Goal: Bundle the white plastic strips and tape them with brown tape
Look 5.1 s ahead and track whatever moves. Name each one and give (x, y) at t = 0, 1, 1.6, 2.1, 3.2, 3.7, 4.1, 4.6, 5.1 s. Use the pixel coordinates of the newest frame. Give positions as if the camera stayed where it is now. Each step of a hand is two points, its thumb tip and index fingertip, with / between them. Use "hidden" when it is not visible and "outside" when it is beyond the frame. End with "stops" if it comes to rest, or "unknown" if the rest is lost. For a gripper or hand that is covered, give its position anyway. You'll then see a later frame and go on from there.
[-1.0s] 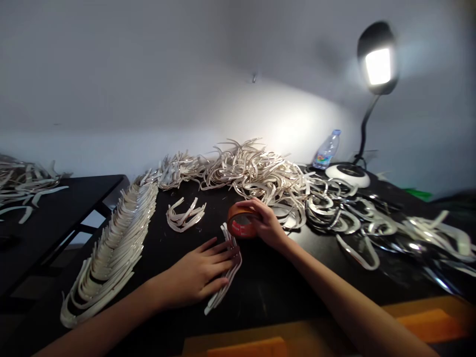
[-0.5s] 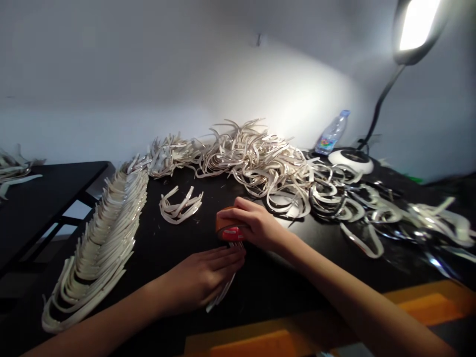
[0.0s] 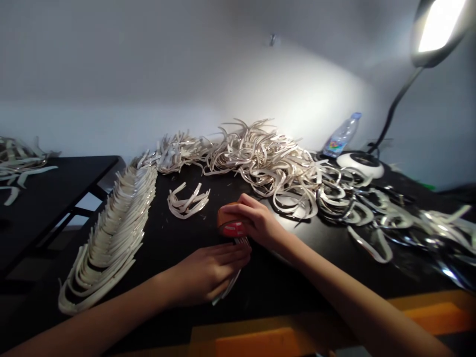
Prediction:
brown tape roll: (233, 221) (241, 211) (256, 209) stops
bundle of white plastic strips: (237, 271) (242, 243) (218, 230) (216, 242) (203, 267) (211, 249) (211, 244) stops
small bunch of curved white strips: (187, 203) (187, 203) (187, 203) (187, 203) (202, 209) (215, 223) hidden hidden hidden
left hand: (233, 277)/(252, 261) (236, 279)/(255, 265) (216, 251)/(213, 234) (202, 245)/(214, 248) (191, 220)/(201, 205) (207, 239)/(220, 224) (216, 257)/(213, 239) (217, 262)/(223, 231) (214, 259)/(223, 234)
right hand: (231, 221)/(220, 212) (248, 205)/(239, 194) (264, 198)/(260, 201) (222, 247)/(212, 242) (221, 272)/(211, 265) (218, 257)/(209, 248) (223, 239)/(209, 231) (222, 241)/(222, 241) (223, 240)/(224, 236)

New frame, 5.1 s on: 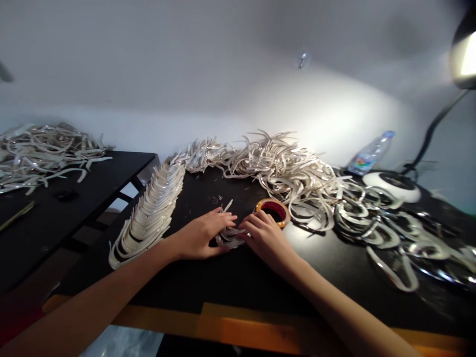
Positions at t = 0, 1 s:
left hand: (228, 249)/(239, 229) (223, 247)/(229, 238)
right hand: (238, 234)/(239, 232) (242, 236)/(224, 235)

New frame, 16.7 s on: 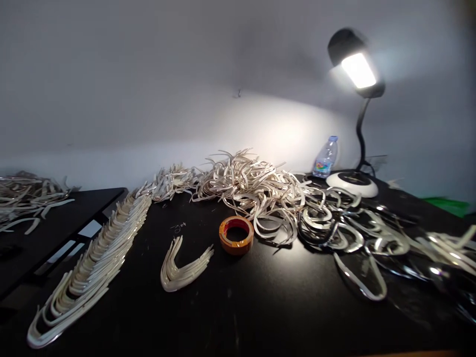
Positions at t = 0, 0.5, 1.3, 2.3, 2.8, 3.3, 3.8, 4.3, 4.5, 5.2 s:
bundle of white plastic strips: (181, 274) (181, 274) (184, 267) (189, 278) (187, 276) (184, 268) (188, 248) stops

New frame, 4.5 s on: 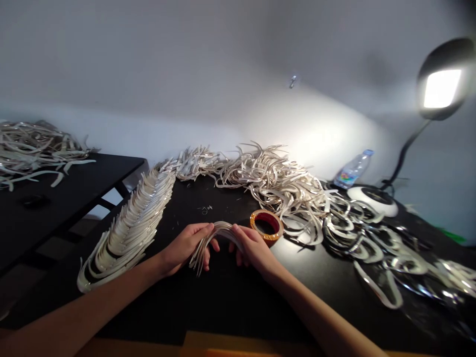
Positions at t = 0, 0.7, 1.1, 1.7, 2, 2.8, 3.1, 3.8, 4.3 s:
left hand: (216, 223)/(218, 242) (218, 224)/(221, 237) (219, 228)/(219, 231) (218, 242)/(219, 230) (215, 238)/(218, 234) (219, 234)/(215, 246) (218, 233)/(213, 245) (218, 241)/(209, 245) (216, 239)/(211, 245)
right hand: (231, 224)/(229, 242) (231, 224)/(231, 234) (230, 228)/(233, 232) (223, 242)/(224, 228) (227, 238)/(225, 236) (226, 240)/(230, 245) (225, 242)/(231, 246) (224, 245)/(232, 248) (230, 234)/(230, 248)

